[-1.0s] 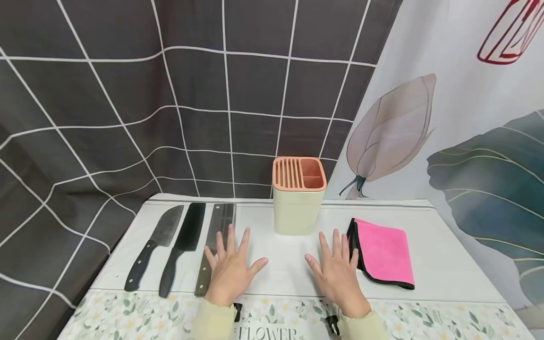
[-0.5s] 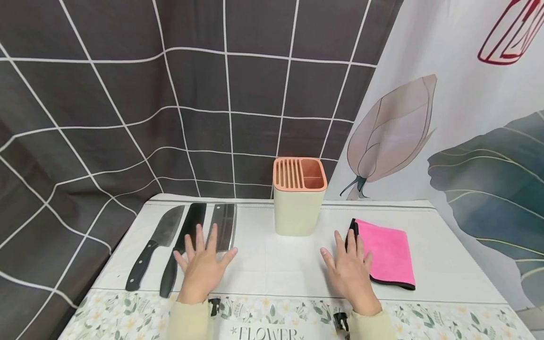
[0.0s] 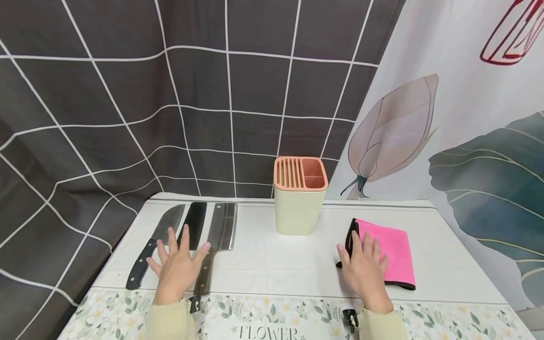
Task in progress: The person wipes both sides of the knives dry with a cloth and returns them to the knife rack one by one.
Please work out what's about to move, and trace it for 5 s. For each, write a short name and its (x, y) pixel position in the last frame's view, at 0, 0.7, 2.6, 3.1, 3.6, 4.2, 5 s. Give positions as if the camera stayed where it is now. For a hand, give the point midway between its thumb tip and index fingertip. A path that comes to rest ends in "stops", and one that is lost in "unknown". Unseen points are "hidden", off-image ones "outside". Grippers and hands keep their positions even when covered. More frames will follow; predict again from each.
silver knife with black handle: (158, 237) (158, 237) (158, 237) (159, 236) (160, 234) (156, 231) (175, 225)
pink cloth with black trim: (385, 250) (385, 250) (380, 250) (380, 249) (381, 248) (380, 245) (381, 237)
left hand: (199, 236) (158, 243) (144, 266) (147, 262) (145, 254) (138, 250) (157, 244)
right hand: (352, 239) (372, 240) (407, 260) (409, 254) (410, 252) (412, 246) (408, 235)

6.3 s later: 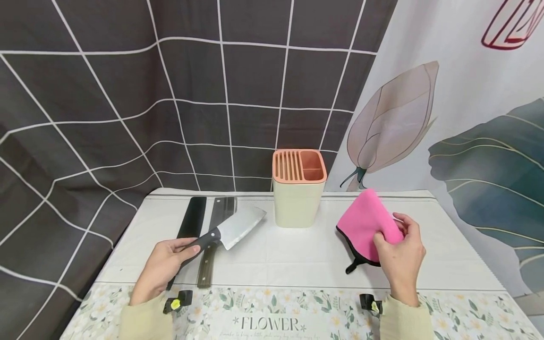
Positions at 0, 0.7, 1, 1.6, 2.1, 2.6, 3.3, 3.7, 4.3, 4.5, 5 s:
silver knife with black handle: (223, 233) (241, 238) (248, 239) (263, 244) (272, 246) (269, 244) stops
pink cloth with black trim: (367, 228) (357, 230) (348, 230) (327, 230) (308, 232) (297, 239) (299, 239) (300, 239) (309, 236) (314, 235) (322, 233)
left hand: (201, 245) (217, 247) (224, 249) (240, 250) (249, 251) (250, 249) (250, 246) stops
right hand: (394, 225) (377, 224) (371, 223) (351, 225) (325, 233) (301, 254) (287, 259) (291, 255) (301, 251) (305, 249) (315, 242)

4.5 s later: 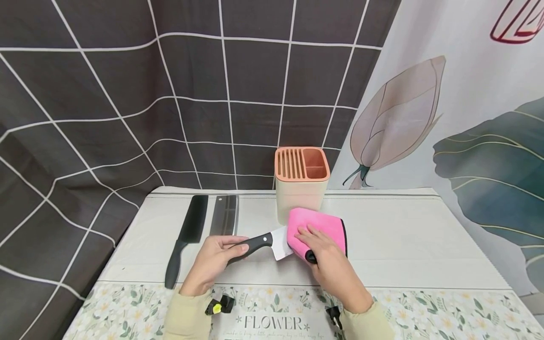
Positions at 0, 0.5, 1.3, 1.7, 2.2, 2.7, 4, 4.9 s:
pink cloth with black trim: (317, 233) (325, 232) (327, 232) (329, 234) (331, 230) (317, 233) (306, 239) (327, 233)
right hand: (308, 248) (318, 241) (334, 238) (348, 234) (351, 230) (334, 234) (297, 257) (316, 242)

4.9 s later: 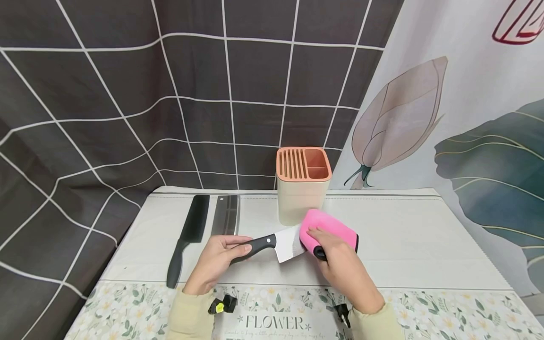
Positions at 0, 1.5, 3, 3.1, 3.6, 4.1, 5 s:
pink cloth with black trim: (328, 233) (350, 235) (292, 262) (291, 262) (299, 259) (307, 254) (325, 246)
right hand: (318, 242) (364, 226) (305, 246) (305, 246) (313, 242) (322, 238) (343, 232)

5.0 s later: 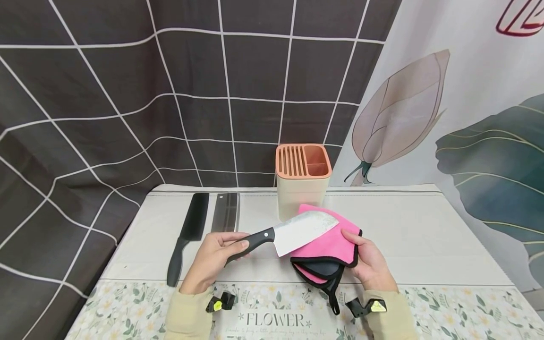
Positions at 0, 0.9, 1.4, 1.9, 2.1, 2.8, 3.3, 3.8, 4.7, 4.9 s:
pink cloth with black trim: (326, 244) (323, 246) (296, 260) (286, 262) (288, 261) (295, 258) (304, 253) (314, 247) (329, 241) (331, 240)
right hand: (344, 229) (339, 232) (307, 243) (299, 245) (301, 245) (309, 241) (319, 237) (330, 231) (348, 229) (350, 229)

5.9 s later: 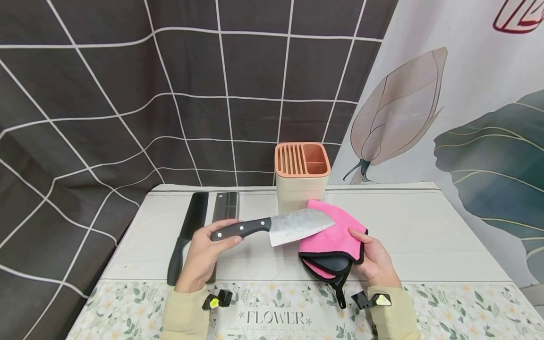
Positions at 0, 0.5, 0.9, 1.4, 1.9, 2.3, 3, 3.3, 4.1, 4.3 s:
silver knife with black handle: (274, 226) (266, 222) (257, 220) (244, 209) (227, 184) (224, 152) (248, 139) (256, 135) (271, 125) (274, 127)
left hand: (242, 232) (230, 225) (223, 221) (210, 209) (191, 180) (186, 145) (218, 121) (231, 109) (264, 93) (271, 94)

